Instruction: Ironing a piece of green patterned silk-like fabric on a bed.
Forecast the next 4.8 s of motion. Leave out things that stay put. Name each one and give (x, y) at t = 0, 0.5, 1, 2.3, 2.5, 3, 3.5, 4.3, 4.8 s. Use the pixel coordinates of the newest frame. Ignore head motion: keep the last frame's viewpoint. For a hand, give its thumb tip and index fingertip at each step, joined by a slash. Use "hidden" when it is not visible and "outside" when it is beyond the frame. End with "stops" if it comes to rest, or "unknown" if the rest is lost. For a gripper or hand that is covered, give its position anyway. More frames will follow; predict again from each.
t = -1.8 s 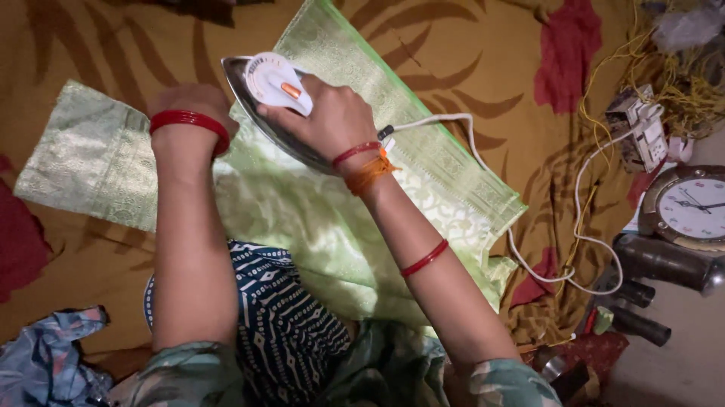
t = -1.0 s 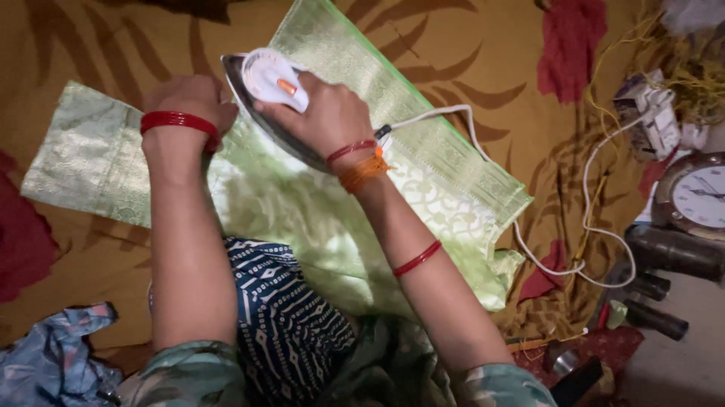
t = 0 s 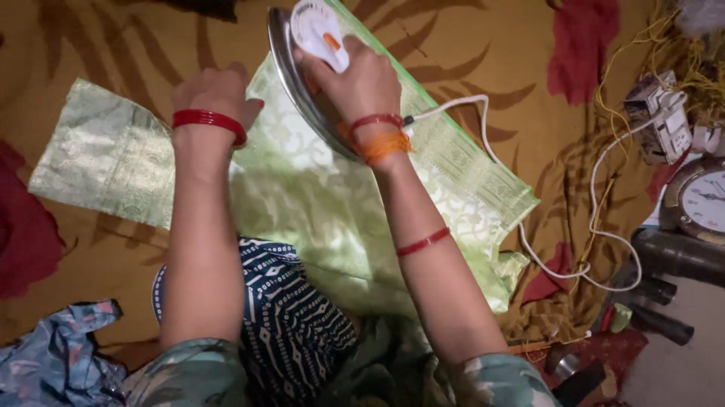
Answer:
white and orange electric iron: (323, 77) (340, 101) (349, 59) (387, 105) (411, 156) (440, 111) (431, 195) (477, 188) (482, 223)
left hand: (259, 102)/(236, 86) (251, 94)/(234, 76) (254, 90)/(272, 50) (239, 88)/(272, 49) (241, 89)/(271, 54) (253, 88)/(284, 43) (261, 87)/(291, 41) (266, 87)/(283, 35) (267, 96)/(284, 39)
right hand: (301, 57)/(340, 63) (317, 79)/(351, 85) (328, 21)/(363, 31) (374, 88)/(396, 83) (400, 149)/(425, 148) (435, 93)/(452, 88) (420, 204)/(441, 173) (478, 187)/(493, 177) (477, 238)/(491, 213)

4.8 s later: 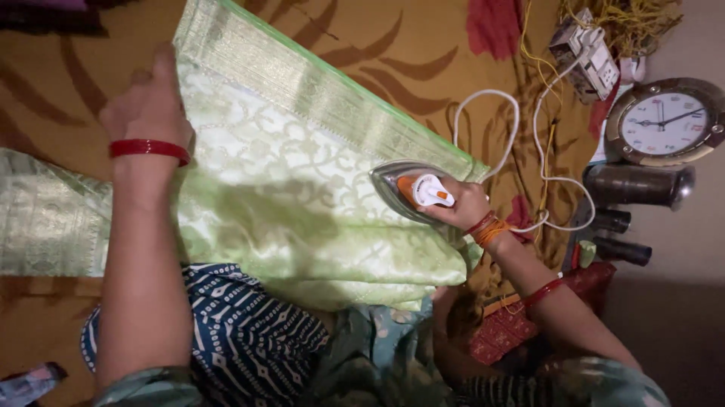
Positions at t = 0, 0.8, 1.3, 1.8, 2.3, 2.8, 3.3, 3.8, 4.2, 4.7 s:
white and orange electric iron: (424, 194) (364, 155) (344, 137) (326, 117) (308, 100) (286, 72) (264, 47) (247, 21) (218, 110) (202, 118)
left hand: (159, 110)/(161, 44) (160, 116)/(152, 39) (162, 103)/(152, 35) (163, 103)/(152, 33) (168, 99)/(152, 36) (163, 102)/(146, 33) (160, 101)/(140, 31) (159, 102)/(140, 81) (158, 128)/(127, 126) (149, 151)/(127, 137)
right hand: (422, 211)/(431, 183) (362, 175)/(375, 142) (341, 154)/(354, 118) (321, 134)/(341, 98) (302, 111)/(333, 85) (276, 80)/(303, 57) (252, 44)/(289, 29) (218, 3)/(264, 2) (199, 112)/(234, 88) (184, 130)/(213, 92)

